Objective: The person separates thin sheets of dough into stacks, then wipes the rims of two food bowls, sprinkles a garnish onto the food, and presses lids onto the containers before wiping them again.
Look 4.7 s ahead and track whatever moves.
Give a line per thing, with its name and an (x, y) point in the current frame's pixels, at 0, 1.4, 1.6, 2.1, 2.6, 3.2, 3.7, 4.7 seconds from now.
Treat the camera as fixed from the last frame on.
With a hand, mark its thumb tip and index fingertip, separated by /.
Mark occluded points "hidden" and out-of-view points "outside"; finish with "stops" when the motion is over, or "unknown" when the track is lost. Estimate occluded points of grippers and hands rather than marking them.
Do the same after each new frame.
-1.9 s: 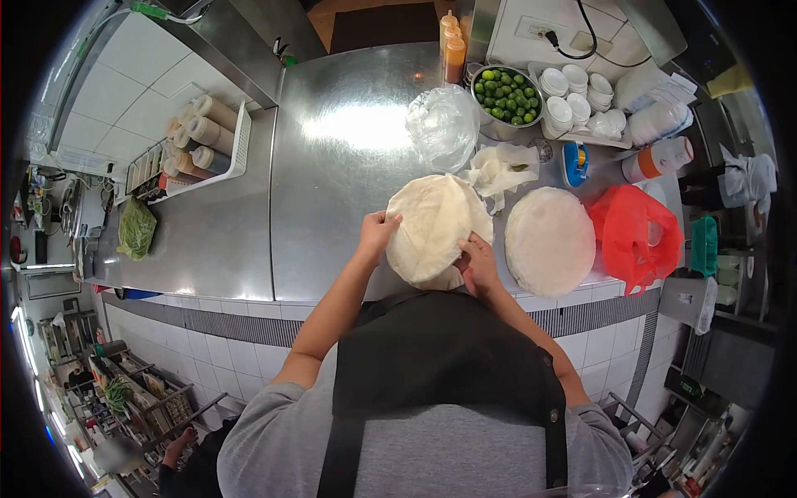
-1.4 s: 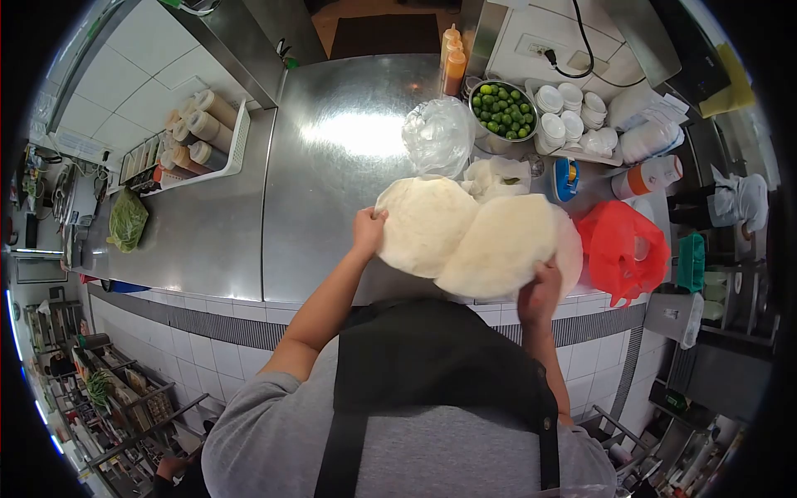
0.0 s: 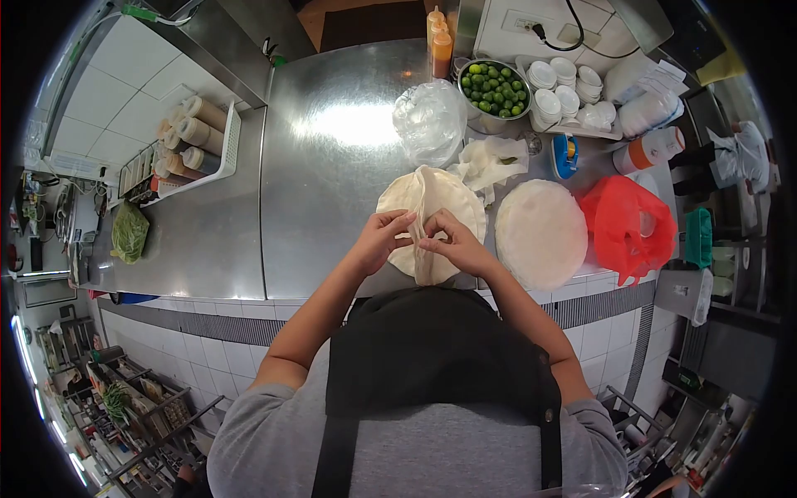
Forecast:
thin round dough sheet: (432, 223) (468, 232) (496, 233) (615, 241) (534, 231) stops
thin round dough sheet: hidden (405, 230) (424, 226) (432, 223) stops
left hand: (408, 212)/(422, 218) (379, 201)/(370, 207) (390, 208)/(383, 215) (391, 216)/(382, 222) (419, 214)/(422, 216) (397, 234)/(364, 215) (410, 228)/(376, 207) (424, 254)/(384, 228)
right hand: (420, 244)/(429, 239) (516, 228)/(507, 219) (545, 235)/(537, 222) (610, 238)/(610, 216) (421, 230)/(419, 225) (459, 247)/(452, 229) (537, 206)/(535, 200) (443, 347)/(449, 335)

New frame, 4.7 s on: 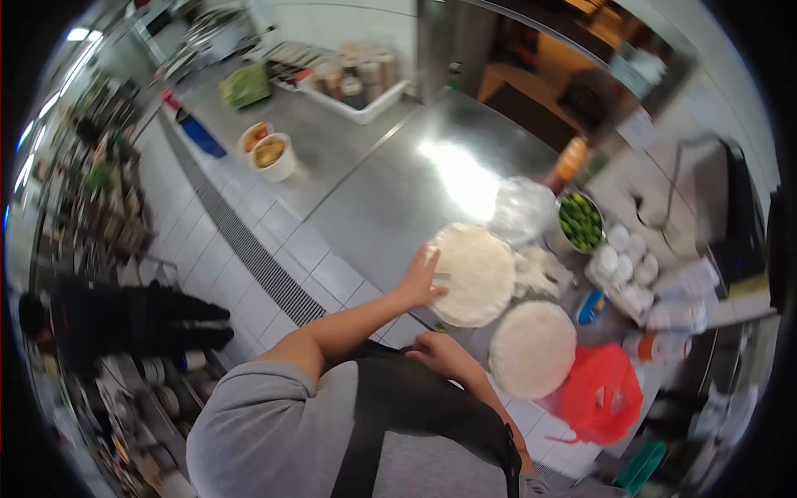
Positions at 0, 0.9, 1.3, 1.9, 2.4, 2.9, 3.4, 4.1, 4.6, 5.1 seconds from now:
pink cloth: hidden (294, 205) (294, 205) (287, 203) (278, 205) (270, 200) (201, 230) (195, 260) (207, 196) (230, 123)
left hand: (446, 290)/(436, 250) (233, 377)/(232, 379) (240, 369)/(246, 372) (256, 237)/(258, 236) (273, 198)/(269, 201) (256, 200)/(251, 200) (213, 211)/(212, 212) (191, 254)/(192, 257) (202, 190)/(202, 190) (241, 138)/(245, 138)
right hand: (409, 357)/(419, 354) (277, 319)/(280, 310) (287, 214)/(295, 201) (292, 202)/(305, 203) (296, 205)/(305, 204) (316, 223)/(327, 223) (305, 214)/(308, 212) (314, 217)/(322, 213) (205, 206)/(209, 190) (243, 99)/(254, 95)

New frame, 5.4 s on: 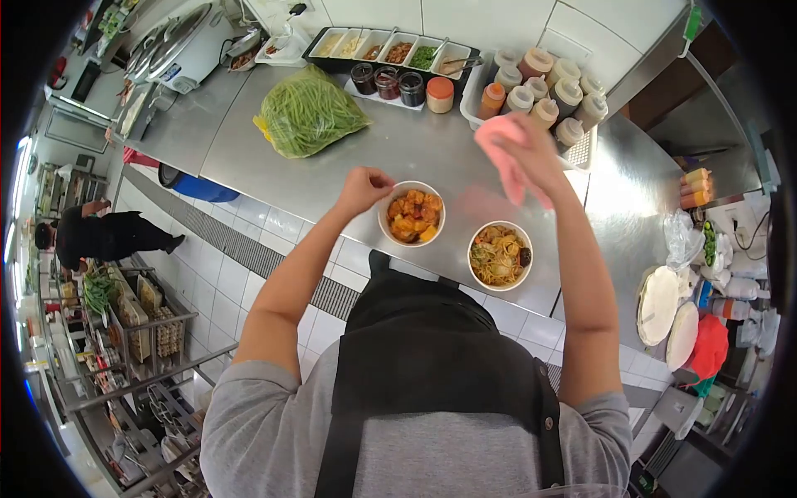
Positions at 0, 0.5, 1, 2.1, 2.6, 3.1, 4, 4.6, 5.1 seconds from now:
white bowl of orange chicken: (412, 214) (400, 206) (390, 179) (390, 164) (386, 155) (397, 138) (390, 118) (390, 117) (409, 130)
pink cloth: (511, 154) (390, 166) (375, 147) (429, 159) (426, 167) (421, 164) (455, 153) (370, 184) (368, 189)
left hand: (389, 189)/(386, 185) (371, 194)/(366, 195) (368, 154)/(367, 152) (379, 133)/(378, 134) (364, 128)/(362, 130) (370, 139)/(368, 144) (362, 133)/(376, 133) (368, 135)/(369, 135) (363, 186)/(362, 178)
right hand: (503, 140)/(505, 124) (378, 157)/(382, 162) (378, 149)/(381, 145) (406, 139)/(414, 141) (414, 149)/(417, 150) (421, 140)/(425, 149) (453, 146)/(459, 138) (366, 206)/(360, 178) (372, 41)/(371, 42)

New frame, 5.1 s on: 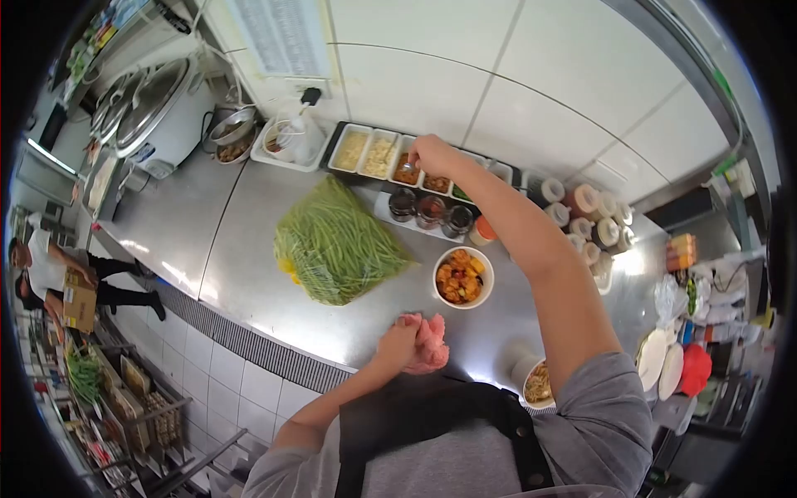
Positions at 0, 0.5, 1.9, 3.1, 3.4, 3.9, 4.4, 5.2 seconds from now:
white bowl of noodles: (538, 382) (538, 382) (538, 382) (531, 349) (524, 343) (525, 325) (527, 317) (530, 313)
pink cloth: (426, 342) (415, 339) (449, 347) (563, 329) (559, 332) (554, 343) (534, 356) (537, 339)
left hand: (421, 339)/(417, 330) (409, 313)/(414, 308) (441, 350)/(444, 343) (537, 324)/(533, 319) (522, 320)/(517, 319) (506, 330)/(501, 327) (509, 352)/(503, 348) (515, 294)/(509, 289)
right hand: (414, 161)/(411, 160) (412, 168)/(410, 164) (464, 345)/(466, 344) (556, 330)/(555, 329) (552, 331)/(553, 331) (544, 346)/(543, 352) (506, 361)/(504, 365) (517, 329)/(545, 313)

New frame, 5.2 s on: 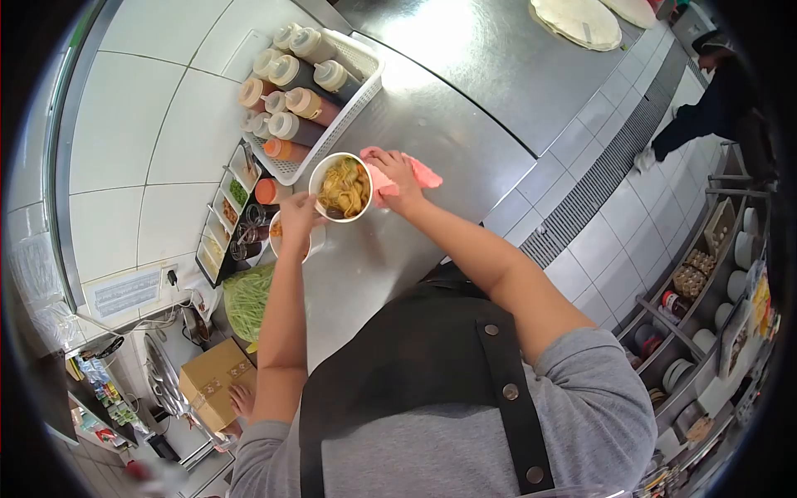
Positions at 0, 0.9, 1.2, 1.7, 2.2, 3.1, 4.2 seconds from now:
white bowl of noodles: (341, 188) (340, 174) (342, 173) (341, 172) (344, 166) (352, 154) (361, 152)
pink cloth: (401, 176) (380, 173) (389, 182) (389, 172) (388, 189) (375, 208) (329, 288)
left hand: (316, 198)/(316, 197) (316, 198)/(320, 200) (327, 198)/(326, 196) (316, 189)/(314, 187) (349, 197)/(349, 199) (340, 186)/(337, 185) (313, 282)/(310, 278)
right hand: (373, 197)/(364, 160) (382, 155)/(370, 133) (372, 172)/(370, 156) (386, 159)/(382, 144) (390, 175)/(390, 151) (373, 199)/(382, 169) (379, 138)/(386, 141)

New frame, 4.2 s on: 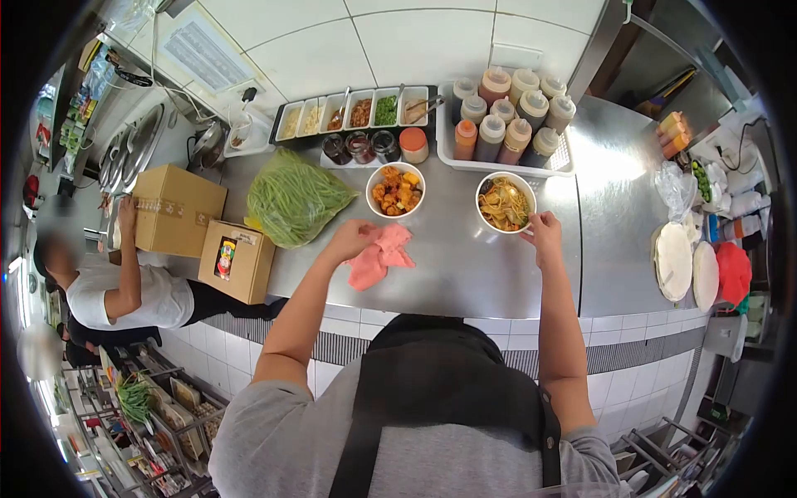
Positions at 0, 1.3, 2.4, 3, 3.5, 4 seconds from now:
white bowl of noodles: (506, 203) (630, 244) stops
clear round plastic lid: hidden hidden (740, 256) (732, 245) hidden (688, 343)
clear round plastic lid: hidden hidden (740, 255) (732, 244) hidden (696, 321)
left hand: (379, 239)/(376, 233) (629, 328)/(621, 334) (735, 326)/(731, 323) (735, 305)/(732, 305) (734, 313)/(729, 310) (690, 353)/(685, 340)
right hand: (531, 213)/(530, 218) (641, 387)/(637, 387) (749, 288)/(748, 290) (727, 254)/(736, 238) unknown

